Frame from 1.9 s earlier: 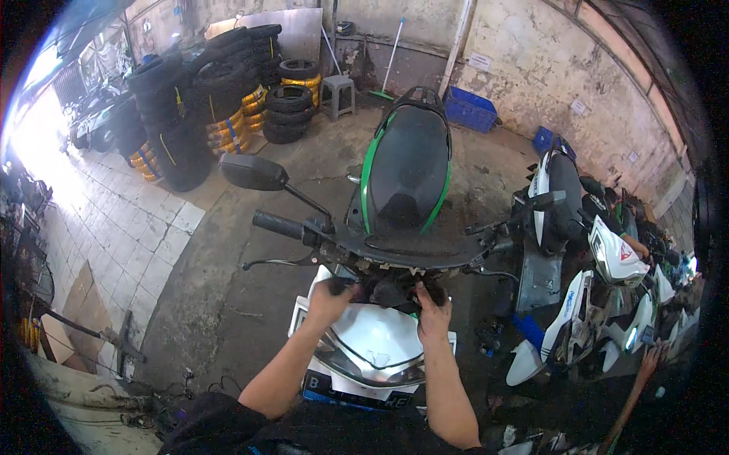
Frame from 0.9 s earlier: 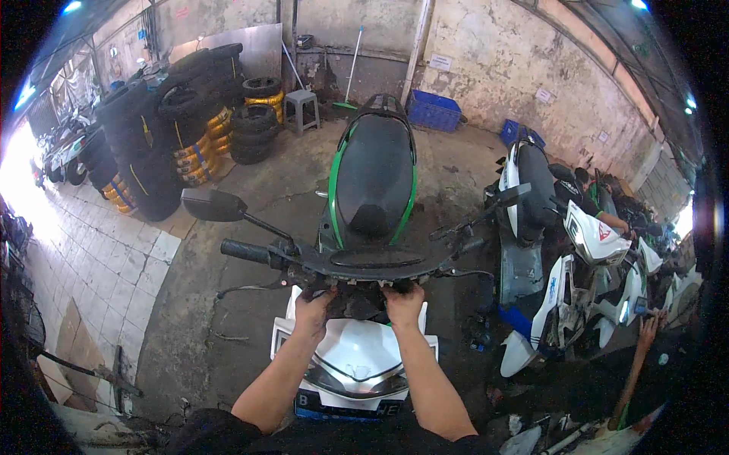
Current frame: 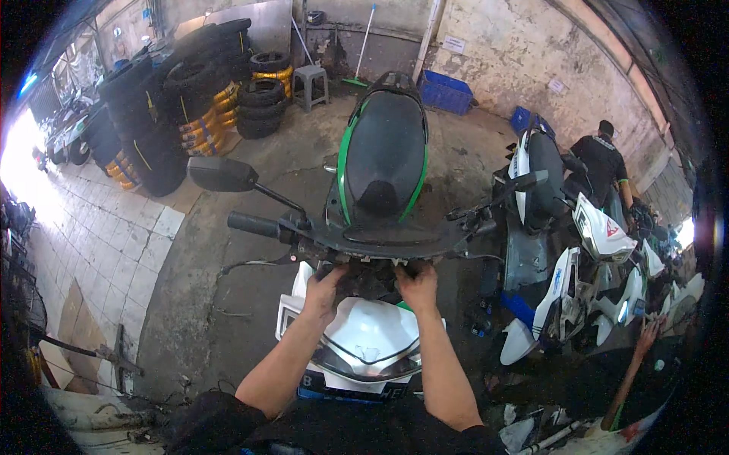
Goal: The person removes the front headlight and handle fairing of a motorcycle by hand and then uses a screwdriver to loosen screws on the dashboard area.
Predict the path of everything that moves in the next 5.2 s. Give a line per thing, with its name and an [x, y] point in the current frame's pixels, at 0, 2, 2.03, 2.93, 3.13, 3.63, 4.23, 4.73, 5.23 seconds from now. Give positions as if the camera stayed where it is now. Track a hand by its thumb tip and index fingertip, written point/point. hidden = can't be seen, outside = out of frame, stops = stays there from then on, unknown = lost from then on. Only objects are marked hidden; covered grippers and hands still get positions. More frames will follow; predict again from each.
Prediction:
white headlight fairing: [367, 339] [380, 376] [380, 377] [360, 376] [369, 372] [359, 357] [359, 333] [364, 335] [373, 327]
left hand: [342, 269]/[344, 262] [257, 339]/[270, 313] [256, 340]/[279, 312] [265, 358]/[289, 319] [275, 355]/[297, 318] [268, 330]/[300, 294] [253, 319]/[275, 288] [258, 327]/[277, 295] [260, 315]/[281, 296]
right hand: [396, 268]/[403, 257] [502, 357]/[482, 348] [506, 357]/[484, 348] [353, 344]/[370, 338] [374, 329]/[382, 328] [372, 309]/[379, 303] [398, 316]/[395, 288] [485, 313]/[474, 304] [478, 295]/[463, 288]

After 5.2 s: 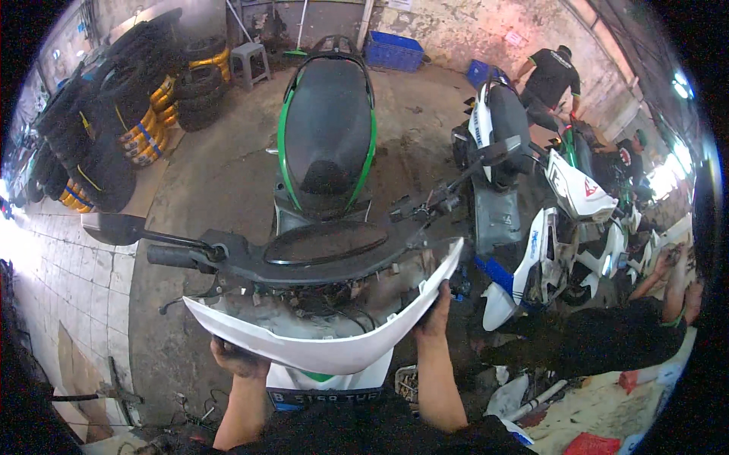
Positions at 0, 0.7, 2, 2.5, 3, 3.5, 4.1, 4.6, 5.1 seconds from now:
white headlight fairing: [328, 337] [340, 307] [335, 310] [340, 310] [336, 318] [327, 316] [337, 311] [329, 313] [330, 314]
left hand: [209, 343]/[226, 318] [225, 300]/[250, 277] [216, 299]/[242, 278] [229, 309]/[242, 294] [327, 352]/[309, 320] [365, 308]/[345, 279] [369, 304]/[353, 270] [359, 303]/[343, 274] [320, 317]/[299, 288]
right hand: [446, 281]/[429, 270] [445, 247]/[430, 240] [422, 287]/[404, 271] [426, 279]/[407, 266] [425, 280]/[411, 270] [371, 302]/[376, 257] [391, 323]/[384, 307] [382, 322]/[386, 307] [356, 297]/[367, 257]

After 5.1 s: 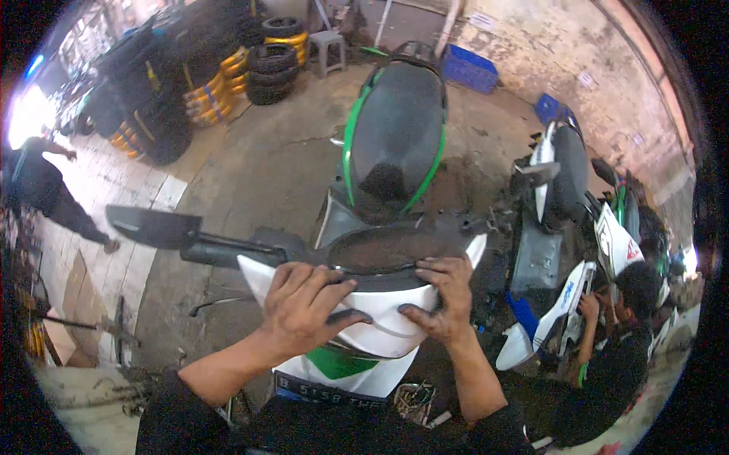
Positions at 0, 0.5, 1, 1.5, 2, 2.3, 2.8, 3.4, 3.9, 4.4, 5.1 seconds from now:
white headlight fairing: [370, 318] [354, 322] [403, 316] [386, 315] [380, 317] [384, 316] [376, 312] [381, 307] [377, 302] [347, 303] [325, 312]
left hand: [359, 319]/[348, 286] [329, 300]/[315, 287] [415, 326]/[416, 279] [424, 315]/[415, 284] [443, 299]/[449, 261] [443, 297]/[448, 262] [356, 342]/[354, 329] [332, 310]/[309, 278] [337, 306]/[318, 277] [336, 295]/[330, 268] [334, 300]/[328, 267]
right hand: [399, 308]/[421, 272] [363, 317]/[397, 283] [482, 259]/[502, 238] [448, 243]/[465, 211] [468, 234]/[471, 214] [469, 234]/[474, 221] [470, 205]/[471, 206] [473, 289]/[453, 273] [469, 283]/[447, 266] [462, 323]/[457, 303] [415, 351]/[436, 341]

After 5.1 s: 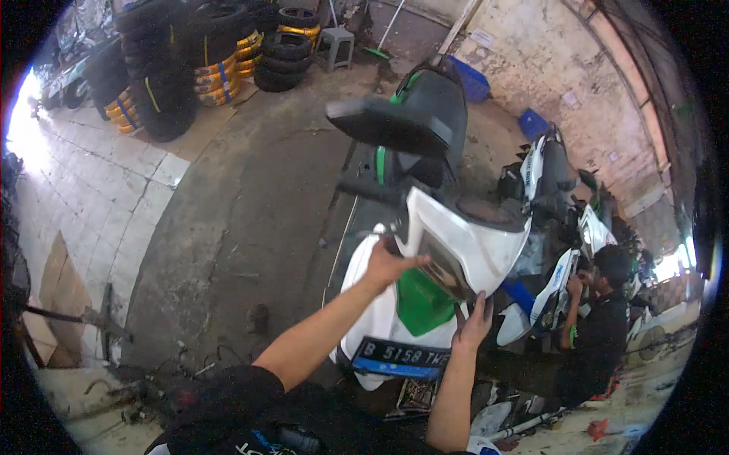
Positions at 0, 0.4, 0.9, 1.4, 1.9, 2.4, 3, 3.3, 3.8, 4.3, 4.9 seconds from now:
white headlight fairing: [467, 253] [450, 242] [480, 213] [480, 213] [433, 257] [454, 261] [441, 248] [440, 248] [435, 239] [459, 269] [453, 260]
left hand: [428, 259]/[404, 236] [325, 252]/[328, 242] [345, 223]/[359, 211] [407, 220]/[452, 219] [450, 238]/[489, 196] [453, 244]/[481, 195] [452, 246]/[476, 203] [451, 249]/[473, 208] [451, 254]/[471, 216] [450, 249]/[472, 214] [457, 243]/[485, 203]
right hand: [484, 297]/[488, 293] [503, 304]/[493, 288] [473, 335]/[468, 324] [430, 339]/[435, 355] [436, 285]/[455, 327] [456, 269]/[479, 297] [450, 259]/[465, 271] [446, 259]/[465, 278] [440, 258]/[461, 276] [459, 282]/[487, 309] [453, 262]/[482, 291]

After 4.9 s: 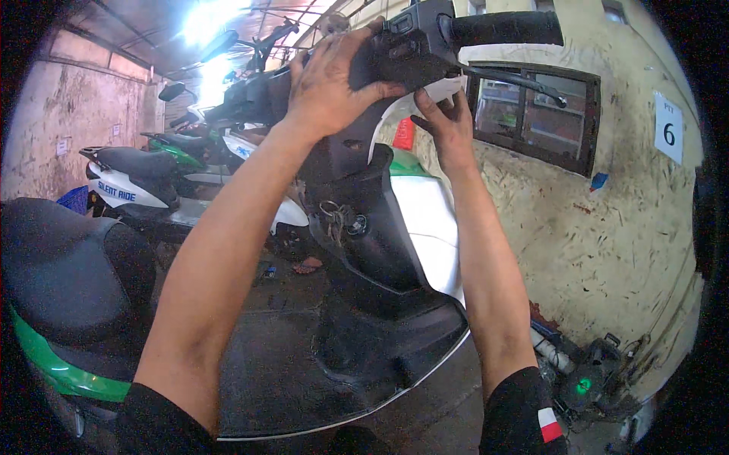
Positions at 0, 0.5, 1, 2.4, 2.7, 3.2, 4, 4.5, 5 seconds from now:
white headlight fairing: [416, 102] [432, 101] [446, 98] [428, 98] [433, 97] [436, 95] [378, 68] [364, 51] [354, 60]
left hand: [396, 95]/[374, 30] [392, 102]/[373, 46] [399, 103]/[378, 49] [379, 102]/[372, 50] [399, 104]/[369, 38] [398, 102]/[371, 44] [363, 158]/[356, 130] [402, 99]/[385, 45] [409, 122]/[434, 67]
right hand: [430, 92]/[437, 79] [467, 72]/[444, 71] [474, 73]/[454, 69] [407, 104]/[445, 75] [410, 100]/[446, 76] [413, 92]/[443, 72] [447, 182]/[449, 172] [508, 109]/[508, 106] [428, 94]/[470, 74]

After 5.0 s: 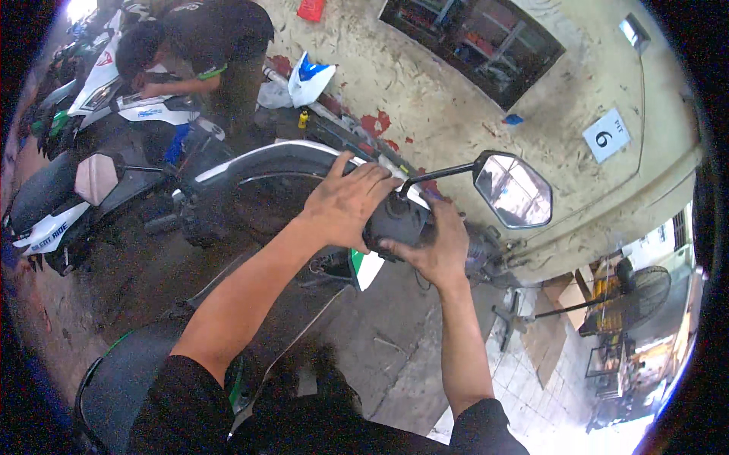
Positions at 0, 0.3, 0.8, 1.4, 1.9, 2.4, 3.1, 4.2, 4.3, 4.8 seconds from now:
white headlight fairing: [313, 148] [312, 149] [322, 144] [300, 146] [304, 146] [212, 182] [207, 190] [216, 181] [221, 181] [225, 172]
left hand: [370, 247]/[396, 177] [371, 243]/[396, 180] [356, 261]/[363, 223] [222, 211]/[203, 173] [216, 209]/[204, 185] [228, 213]/[206, 177] [222, 215]/[203, 187] [207, 201]/[192, 192] [209, 199]/[195, 189] [225, 212]/[210, 189]
right hand: [387, 246]/[423, 195] [390, 238]/[430, 191] [402, 233]/[438, 193] [414, 231]/[443, 205] [241, 214]/[241, 152] [247, 205]/[246, 186] [236, 197]/[218, 189] [245, 180]/[234, 180] [253, 184]/[239, 175] [259, 191]/[252, 175]

